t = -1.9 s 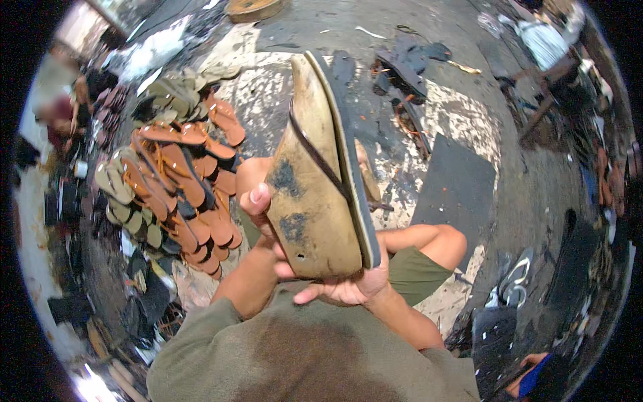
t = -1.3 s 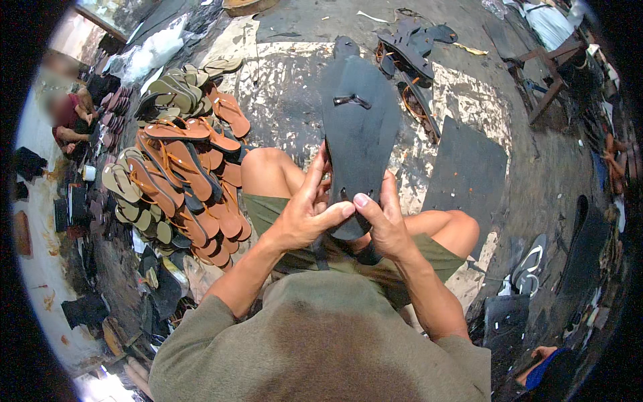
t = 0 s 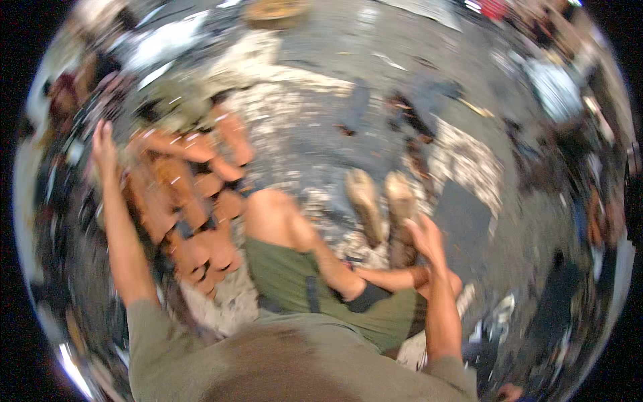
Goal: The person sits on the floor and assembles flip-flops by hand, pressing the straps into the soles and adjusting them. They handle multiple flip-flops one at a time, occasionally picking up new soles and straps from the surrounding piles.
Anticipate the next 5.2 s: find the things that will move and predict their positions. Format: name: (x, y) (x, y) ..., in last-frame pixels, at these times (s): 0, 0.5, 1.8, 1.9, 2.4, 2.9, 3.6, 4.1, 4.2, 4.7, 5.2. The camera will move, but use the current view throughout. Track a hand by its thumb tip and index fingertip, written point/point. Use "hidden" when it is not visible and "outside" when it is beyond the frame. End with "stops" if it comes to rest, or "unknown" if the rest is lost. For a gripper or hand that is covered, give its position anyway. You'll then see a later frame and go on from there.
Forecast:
wooden shoe last: (401, 209) (412, 217) (412, 217) (412, 217) (412, 217) (399, 213) (362, 229) (356, 225) (344, 231) (325, 299) (366, 312)
tan flip-flop with orange strap: (418, 161) (409, 153) (345, 283) (341, 288) (354, 254) (318, 202) (317, 190) (330, 200) (323, 208) (342, 281) (350, 268)
left hand: (97, 131)/(97, 127) (331, 163)/(330, 151) (353, 271)/(356, 263) (351, 274)/(352, 269) (356, 265)/(347, 221) (309, 223)/(309, 212) (291, 200)/(304, 176) (359, 226)/(319, 175) (351, 241)/(316, 200) (306, 325)/(299, 266) (346, 318)/(348, 273)
right hand: (410, 215)/(419, 209) (418, 196)/(425, 180) (366, 269)/(364, 274) (363, 273)/(365, 280) (370, 239)/(370, 241) (396, 229)/(409, 214) (351, 272)/(379, 241) (332, 271)/(368, 243) (331, 287)/(361, 248) (363, 314)/(346, 330) (422, 240)/(376, 227)

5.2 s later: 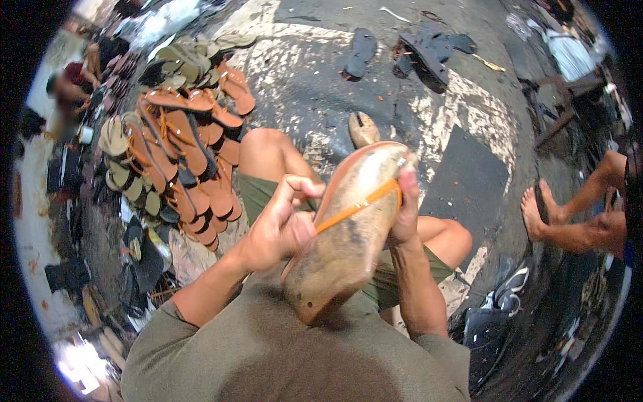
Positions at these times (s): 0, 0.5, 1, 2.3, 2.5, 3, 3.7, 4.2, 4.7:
wooden shoe last: (344, 236) (341, 252) (338, 220) (327, 159) (329, 161) (339, 143) hidden hidden (406, 163)
tan flip-flop with orange strap: (337, 196) (325, 213) (323, 192) (356, 126) (359, 118) (267, 104) (326, 173) (129, 111) hidden
left hand: (319, 241)/(330, 198) (283, 240)/(302, 259) (337, 260)/(324, 176) (347, 189)/(327, 136) (340, 186)/(321, 122) (227, 94)/(281, 73) (289, 151)/(326, 156) (109, 116)/(112, 115) (121, 129)/(115, 122)
right hand: (414, 163)/(366, 153) (405, 173)/(361, 161) (386, 154)/(351, 147) (356, 189)/(360, 163) (354, 186)/(371, 158) (357, 193)/(382, 157) (340, 133)/(361, 84) (396, 135)/(398, 122) (428, 79)/(436, 86)

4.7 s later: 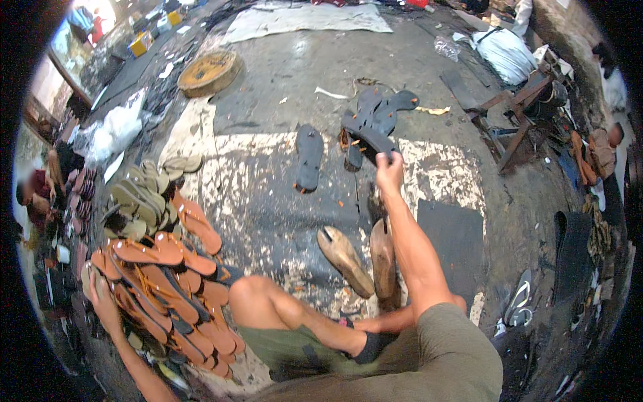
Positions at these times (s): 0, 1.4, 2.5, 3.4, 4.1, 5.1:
wooden shoe last: (345, 260) (345, 260) (326, 299) (321, 359) (310, 368) (319, 336)
olive flip-flop with brown strap: (370, 139) (359, 378) (303, 273) (354, 382) (367, 386) (260, 390)
left hand: (101, 283)/(93, 273) (332, 330)/(325, 299) (296, 297)/(282, 273) (306, 365)/(282, 316) (268, 398)/(298, 319) (290, 348)/(247, 285)
right hand: (380, 159)/(389, 161) (346, 335)/(350, 315) (332, 334)/(341, 301) (374, 352)/(358, 330) (371, 349)/(336, 363) (332, 347)/(362, 293)

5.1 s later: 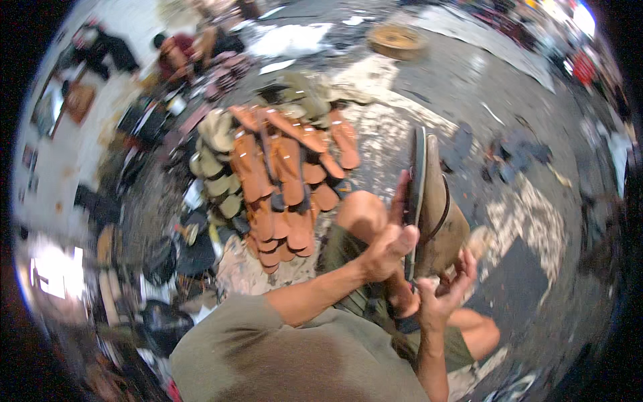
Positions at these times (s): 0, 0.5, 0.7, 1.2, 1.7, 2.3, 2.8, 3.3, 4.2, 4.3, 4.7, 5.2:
wooden shoe last: (476, 244) (476, 244) (476, 244) (476, 244) (476, 244) (476, 244) (476, 244) (470, 251) (423, 238) (423, 239) (429, 270) (423, 260)
wooden shoe last: (442, 226) (420, 231) (455, 235) stops
olive flip-flop with brown strap: (417, 201) (260, 98) hidden hidden hidden hidden hidden hidden hidden hidden hidden hidden
olive flip-flop with brown strap: (457, 147) (457, 147) (457, 147) (457, 141) (475, 258) (456, 300) (450, 297) (440, 241) (469, 179) (467, 178) (423, 165) (418, 178)
left hand: (409, 230)/(392, 180) (240, 90)/(256, 86) (249, 77)/(243, 82) (449, 162)/(443, 158) (438, 245)/(447, 215) (424, 280)/(430, 271) (430, 265)/(437, 233) (411, 253)/(416, 231) (419, 152)/(429, 120) (428, 150)/(434, 120) (409, 128)/(406, 101) (407, 139)/(409, 111)
right hand: (417, 271)/(460, 245) (430, 257)/(438, 247) (451, 257)/(460, 254) (474, 272)/(480, 265) (474, 250)/(474, 239) (441, 281)/(446, 265) (438, 273)/(446, 260) (453, 265)/(474, 261) (410, 290)/(445, 267) (414, 296)/(449, 272) (434, 318)/(446, 295) (419, 307)/(442, 287)

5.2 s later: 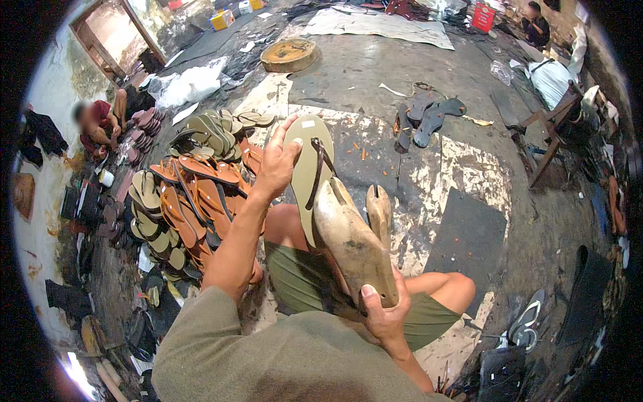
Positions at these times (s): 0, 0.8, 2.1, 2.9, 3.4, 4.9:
wooden shoe last: (354, 244) (338, 246) (346, 240) (341, 241) (338, 241) (354, 199)
olive flip-flop with brown strap: (310, 173) (321, 171) (314, 181) (314, 182) (315, 192) (378, 187)
left hand: (301, 142)/(299, 116) (300, 149)/(293, 125) (307, 182)/(308, 140) (314, 197)/(307, 145) (317, 193)/(323, 143) (344, 216)/(330, 158)
right hand: (366, 288)/(383, 263) (356, 292)/(376, 262) (361, 287)/(379, 257) (349, 287)/(369, 261) (344, 291)/(369, 264) (408, 217)/(388, 207)

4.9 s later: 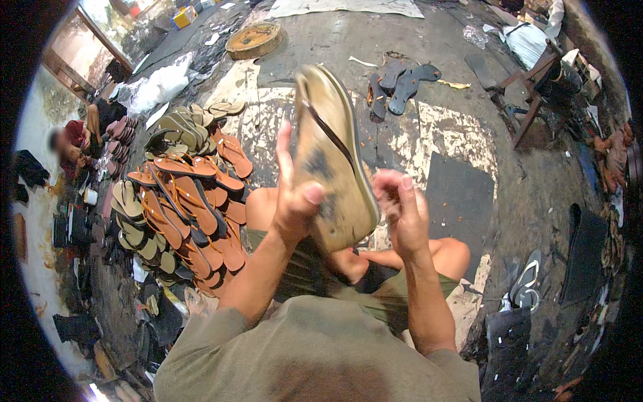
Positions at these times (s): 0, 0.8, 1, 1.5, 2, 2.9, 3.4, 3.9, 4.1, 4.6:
wooden shoe last: (328, 171) (334, 175) (352, 181) (355, 143) (173, 193) (410, 158) (411, 148) (410, 153) stops
olive flip-flop with brown strap: (352, 156) (340, 158) (348, 159) (318, 155) (293, 166) hidden hidden hidden hidden hidden
black-soled flip-flop with orange strap: (377, 97) (377, 97) (377, 97) (377, 97) (377, 97) (377, 97) (376, 104) (347, 191) (347, 187) (353, 235)
black-soled flip-flop: (392, 73) (392, 73) (392, 73) (392, 73) (392, 73) (392, 73) (392, 73) (373, 154) (411, 120) (417, 109)
left hand: (317, 189)/(300, 134) (337, 204)/(321, 162) (341, 207)/(321, 164) (306, 173)/(301, 136) (263, 164)/(315, 147) (290, 88)/(285, 83) (361, 121)/(362, 116) (315, 226)/(319, 215) (307, 228)/(311, 217) (349, 225)/(354, 208)
right hand: (388, 184)/(366, 177) (362, 210)/(359, 184) (350, 209)/(364, 181) (336, 220)/(374, 182) (326, 217)/(342, 182) (407, 189)/(423, 179) (399, 193)/(417, 184) (389, 163)/(391, 159) (394, 147)/(393, 150) (367, 208)/(361, 202)

